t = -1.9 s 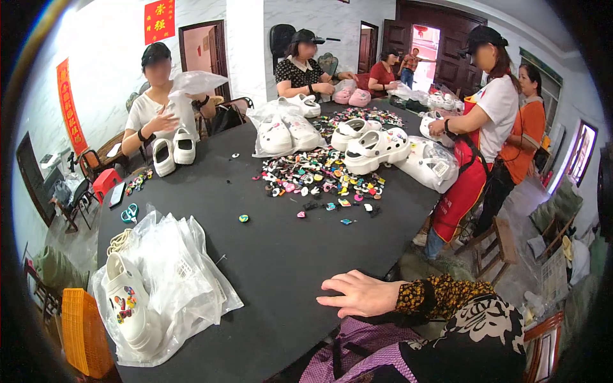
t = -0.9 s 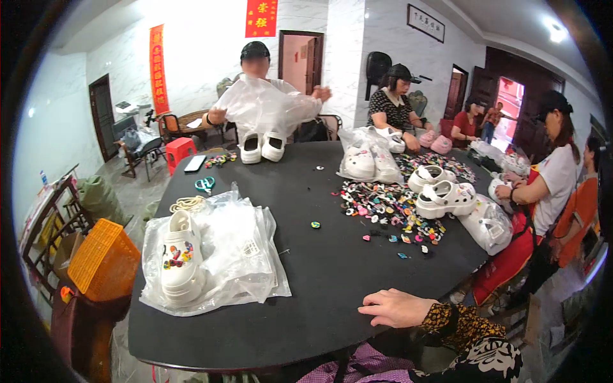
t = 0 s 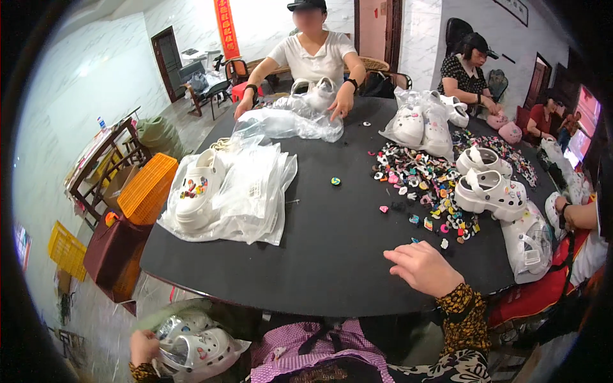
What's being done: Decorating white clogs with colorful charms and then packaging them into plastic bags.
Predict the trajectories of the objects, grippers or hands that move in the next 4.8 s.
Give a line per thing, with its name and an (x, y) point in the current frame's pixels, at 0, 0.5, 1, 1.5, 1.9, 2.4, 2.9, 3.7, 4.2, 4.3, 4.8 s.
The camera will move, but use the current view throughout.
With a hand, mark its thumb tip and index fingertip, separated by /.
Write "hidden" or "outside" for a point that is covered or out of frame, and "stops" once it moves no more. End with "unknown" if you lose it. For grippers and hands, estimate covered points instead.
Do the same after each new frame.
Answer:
white clog with basketball charm: (204, 352) (115, 308) (281, 178) (404, 208) (404, 208) (396, 203) (396, 205) (395, 203) (397, 210) stops
white clog with cupcake charm: (182, 327) (103, 235) (250, 127) (371, 195) (371, 195) (356, 194) (356, 200) (351, 202) stops
clear plastic slipper bag: (194, 347) (111, 276) (271, 180) (381, 210) (376, 211) (372, 208) (373, 210) (371, 210) (369, 215) stops
left hand: (153, 341)/(151, 338) (43, 271)/(47, 268) (195, 135)/(202, 131) (350, 200)/(347, 186) (323, 205)/(324, 201) (306, 226)/(299, 207) (311, 237)/(311, 213) (295, 233)/(301, 211) (285, 234)/(292, 213) (285, 233)/(290, 213) (333, 257)/(336, 237)
right hand: (393, 274)/(390, 257) (406, 267)/(404, 250) (411, 272)/(409, 256) (426, 259)/(427, 242) (401, 272)/(406, 251) (421, 255)/(424, 250) (430, 238)/(433, 231) (368, 258)/(370, 253) (432, 265)/(434, 262) (433, 267)/(435, 263) (436, 270)/(439, 266)

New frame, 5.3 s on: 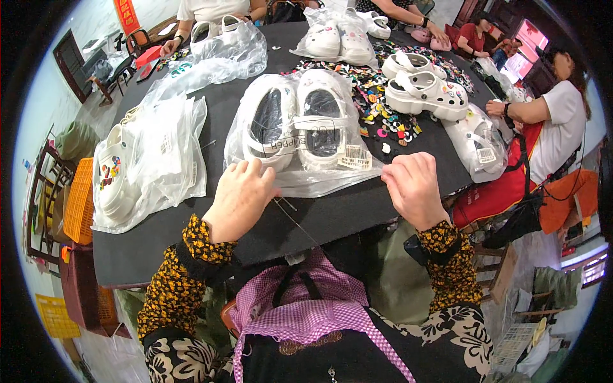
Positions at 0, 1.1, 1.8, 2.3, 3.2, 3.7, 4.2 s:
white clog with basketball charm: (321, 117) (316, 105) (301, 90) (301, 103) (287, 132) (291, 125) (300, 119)
white clog with cupcake charm: (269, 120) (266, 145) (294, 159) (303, 172) (306, 213) (313, 207) (323, 185)
clear plastic slipper bag: (297, 134) (305, 133) (315, 139) (295, 143) (297, 154) (288, 151) (260, 163)
left hand: (275, 190)/(267, 176) (360, 201)/(355, 185) (221, 97)/(234, 108) (191, 96)/(195, 96) (259, 76)/(259, 70) (248, 74)/(246, 83) (215, 84)/(211, 91)
right hand: (387, 178)/(390, 171) (321, 144)/(327, 132) (355, 137)/(340, 117) (360, 144)/(343, 129) (347, 168)/(328, 154) (348, 166)/(329, 151) (360, 148)/(345, 135)

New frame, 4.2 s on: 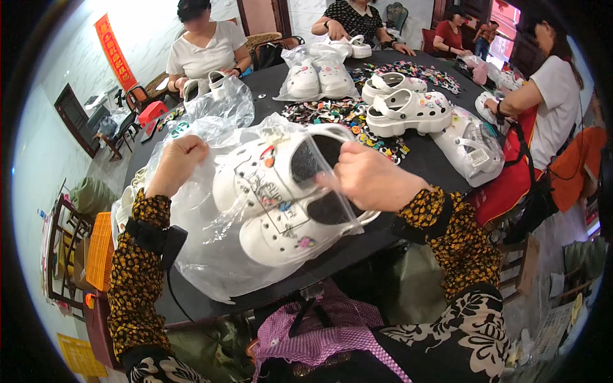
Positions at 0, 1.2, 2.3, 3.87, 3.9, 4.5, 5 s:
white clog with basketball charm: (278, 170) (288, 135) (290, 141) (299, 159) (303, 156) (302, 143) (332, 138)
white clog with cupcake charm: (302, 227) (302, 189) (303, 203) (314, 219) (316, 218) (312, 203) (340, 188)
clear plastic slipper bag: (259, 211) (248, 177) (212, 187) (226, 204) (228, 204) (216, 178) (200, 156)
left hand: (205, 146)/(204, 153) (156, 169)/(162, 169) (129, 181)/(134, 179) (226, 148)/(224, 148) (225, 149)/(219, 144) (208, 191)/(209, 167) (147, 161)/(147, 147)
right hand: (339, 185)/(323, 175) (345, 156)/(336, 147) (347, 163)/(329, 154) (357, 185)/(335, 173) (358, 181)/(339, 170) (358, 169)/(346, 157) (376, 159)/(367, 150)

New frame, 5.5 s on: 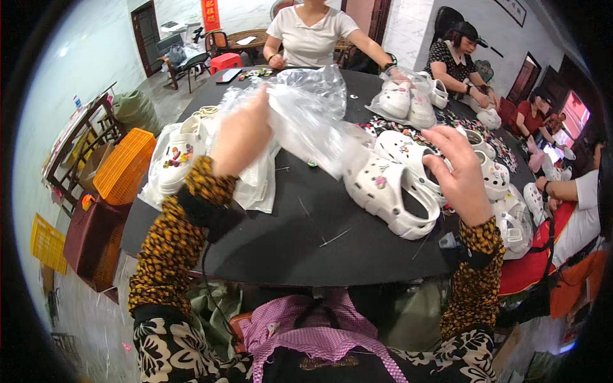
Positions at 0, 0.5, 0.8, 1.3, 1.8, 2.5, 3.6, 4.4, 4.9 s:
white clog with basketball charm: (410, 158) (410, 158) (410, 158) (410, 158) (410, 158) (410, 158) (410, 158) (415, 166) (421, 174)
clear plastic slipper bag: (306, 129) (276, 138) (317, 86) (191, 67) (199, 154) (230, 153) stops
white clog with many colorful charms: (179, 158) (179, 158) (182, 160) (174, 156) (108, 174) (170, 143) (186, 153) stops
left hand: (261, 117)/(262, 87) (263, 177)/(260, 154) (184, 145)/(177, 124) (168, 145)/(162, 136) (94, 164)/(92, 164) (173, 150)/(170, 129) (333, 232)/(330, 227) (274, 278)/(273, 264) (386, 205)/(379, 214)
right hand: (428, 163)/(427, 135) (332, 150)/(318, 137) (371, 72)/(361, 71) (242, 55)/(230, 42) (217, 163)/(204, 156) (243, 196)/(234, 181) (453, 184)/(451, 174) (442, 179)/(441, 175) (445, 201)/(447, 193)

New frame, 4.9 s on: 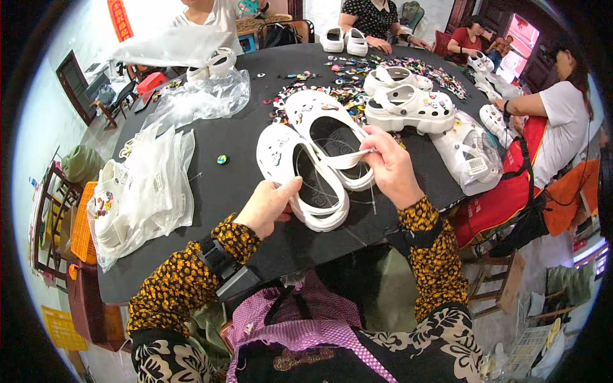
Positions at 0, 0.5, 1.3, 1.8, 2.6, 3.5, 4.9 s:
white clog with basketball charm: (328, 134) (286, 178) (258, 210) stops
white clog with cupcake charm: (299, 177) (225, 175) (219, 176) stops
small white charm with black back: hidden (365, 167) (365, 167) (364, 169) (338, 158) (304, 190) (278, 203)
left hand: (298, 182)/(298, 192) (200, 191)/(207, 160) (214, 204)/(220, 194) (258, 207)/(257, 207) (257, 213)/(263, 207) (264, 222)/(270, 213) (264, 215)/(270, 214)
right hand: (365, 155)/(364, 146) (292, 243)/(291, 229) (372, 144)/(366, 137) (364, 169)/(363, 159) (345, 160)/(343, 155) (314, 196)/(314, 190) (297, 226)/(282, 208)

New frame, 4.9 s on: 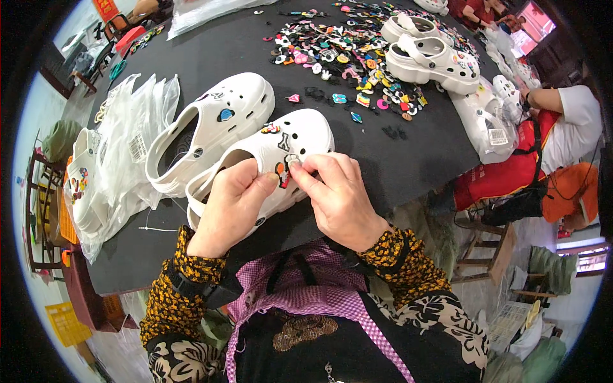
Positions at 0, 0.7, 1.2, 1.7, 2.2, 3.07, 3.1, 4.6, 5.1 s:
white clog with basketball charm: (266, 165) (264, 164) (263, 184) stops
white clog with cupcake charm: (211, 129) (211, 129) (223, 119) (217, 125) (224, 106) (217, 114) (217, 114) (216, 122) (212, 128)
small shoe charm: hidden hidden hidden hidden (327, 37) (236, 105) (236, 105) (243, 118) (243, 116)
left hand: (273, 176)/(279, 174) (277, 175)/(273, 179) (194, 124)/(193, 127) (216, 106)/(213, 135) (209, 114)/(228, 118) (203, 108)/(226, 118) (204, 109)/(226, 119) (228, 119)/(238, 140) (227, 122)/(238, 136)
right hand: (313, 188)/(296, 167) (323, 182)/(301, 165) (377, 59)/(367, 55) (312, 76)/(318, 69) (331, 37)/(330, 38) (255, 112)/(248, 102) (255, 113)/(248, 102) (257, 139)/(256, 125) (256, 137)/(249, 124)

